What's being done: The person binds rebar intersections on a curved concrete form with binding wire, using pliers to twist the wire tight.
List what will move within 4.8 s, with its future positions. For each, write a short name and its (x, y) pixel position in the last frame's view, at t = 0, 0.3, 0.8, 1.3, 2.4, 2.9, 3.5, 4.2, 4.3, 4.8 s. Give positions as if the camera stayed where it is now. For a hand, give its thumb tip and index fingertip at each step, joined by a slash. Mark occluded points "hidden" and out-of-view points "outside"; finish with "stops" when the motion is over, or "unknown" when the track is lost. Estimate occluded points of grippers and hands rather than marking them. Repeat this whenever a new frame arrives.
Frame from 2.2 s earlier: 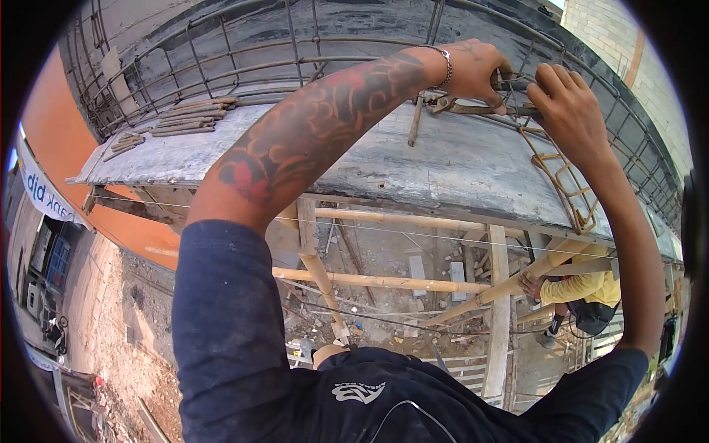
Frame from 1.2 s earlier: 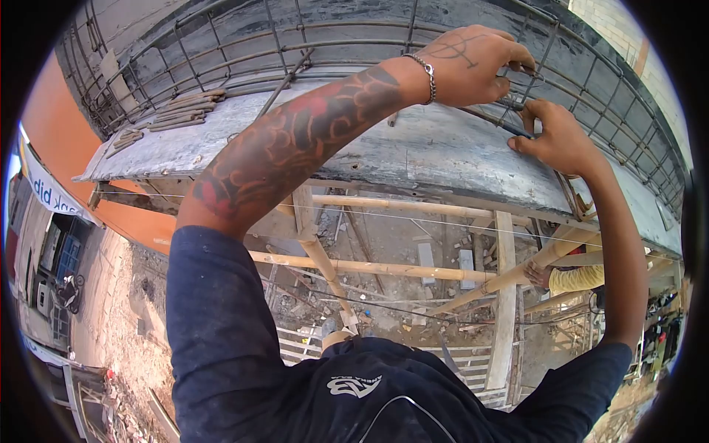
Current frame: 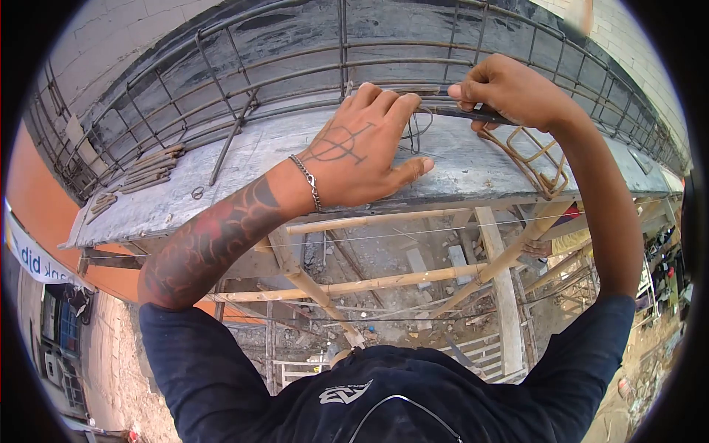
long steel pliers with dark grips: (440, 102) (436, 106) (463, 81) (458, 90) hidden hidden (534, 121) stops
looped thin binding wire: (417, 127) (420, 117) (422, 82) (422, 117) (422, 124) (405, 139) (397, 142) (380, 141) (379, 138) (326, 107)
left hand: (424, 162)/(407, 104) (377, 108)/(388, 71) (343, 105)/(349, 97) (336, 99)/(344, 94) (335, 103)/(339, 94) (332, 99)/(334, 94) (330, 90)/(330, 88) (334, 96)/(337, 90) stops
right hand: (449, 91)/(476, 108) (466, 98)/(479, 108) (507, 80)/(521, 70) (509, 87)/(519, 74) (376, 92)/(378, 88) (367, 102)/(374, 100) (368, 99)/(374, 96) (365, 92)/(374, 92) (370, 99)/(378, 100) (327, 71)/(332, 77)

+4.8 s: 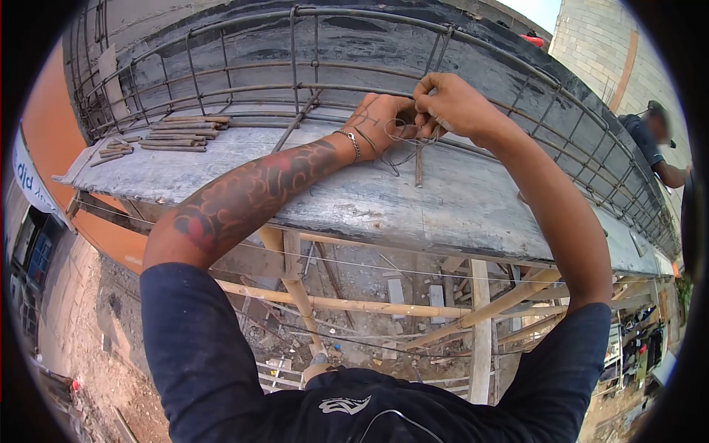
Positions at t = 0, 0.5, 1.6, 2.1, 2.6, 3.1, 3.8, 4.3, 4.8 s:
looped thin binding wire: (401, 135) (393, 135) (435, 165) (438, 168) (443, 178) (461, 190) (480, 188) (478, 181) (478, 181)
left hand: (410, 128)/(416, 121) (417, 111)/(408, 119) (415, 126)/(400, 129) (421, 141)/(413, 132) (421, 161)/(417, 128) (422, 158)/(418, 120) (424, 157)/(418, 121) (425, 152)/(419, 129) (419, 151)/(421, 127)
right hand: (417, 103)/(417, 109) (407, 142)/(420, 139) (417, 125)/(422, 136) (414, 122)/(423, 141) (415, 131)/(421, 141) (424, 136)/(432, 139) (427, 136)/(432, 127) (571, 205)/(580, 197) (579, 215)/(580, 205)

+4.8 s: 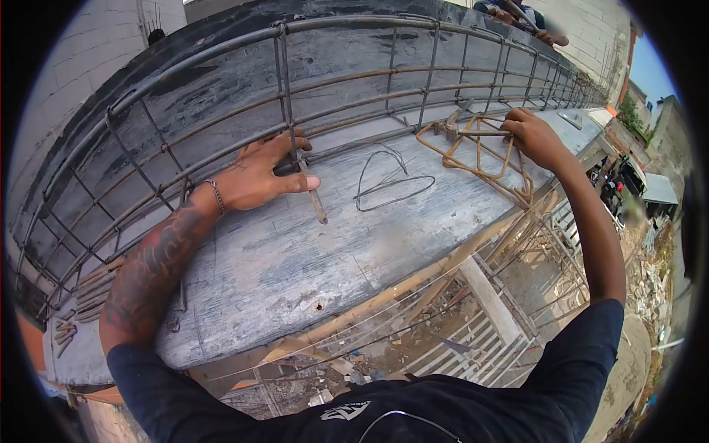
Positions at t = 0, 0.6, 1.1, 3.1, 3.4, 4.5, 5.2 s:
long steel pliers with dark grips: (481, 132) (501, 82) (611, 88) (570, 297) (532, 85) (333, 127) (351, 132)
right hand: (510, 140)/(506, 130) (541, 87)/(542, 75) (595, 104)/(581, 115) (574, 308)/(562, 299) (561, 148)/(556, 154) (388, 115)/(393, 95) (412, 103)/(412, 95)

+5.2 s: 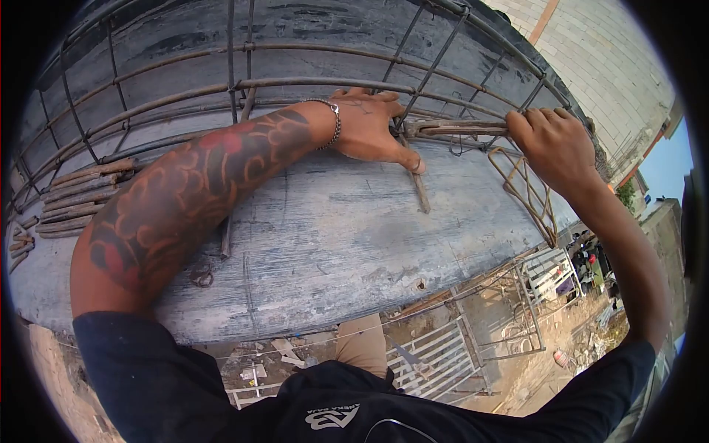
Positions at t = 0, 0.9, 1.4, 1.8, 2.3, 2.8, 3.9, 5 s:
long steel pliers with dark grips: (468, 130) (468, 148) (488, 164) (476, 150) (472, 136) (497, 132) (498, 133) (502, 123)
right hand: (519, 131)/(525, 126) (521, 158)/(524, 160) (519, 166)/(518, 167) (521, 163)/(521, 164) (522, 115)/(522, 112) (528, 146)/(529, 120) (509, 146)/(536, 138) (535, 115)/(539, 113)

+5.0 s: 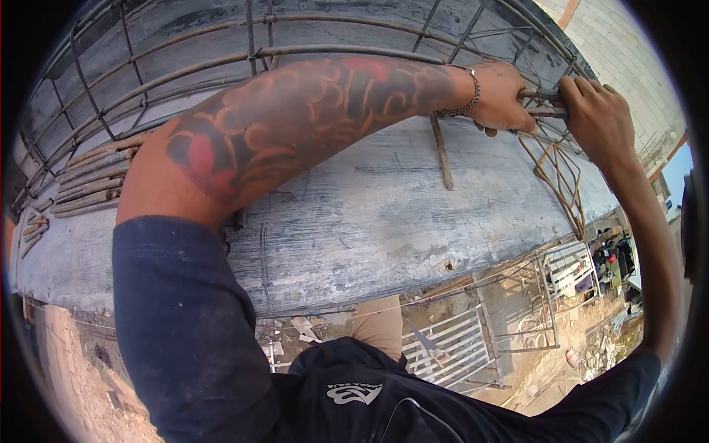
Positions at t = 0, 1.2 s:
long steel pliers with dark grips: (534, 103) (519, 115)
left hand: (536, 138)/(507, 123) (499, 131)/(485, 128)
right hand: (567, 98)/(571, 96) (536, 113)/(539, 102)

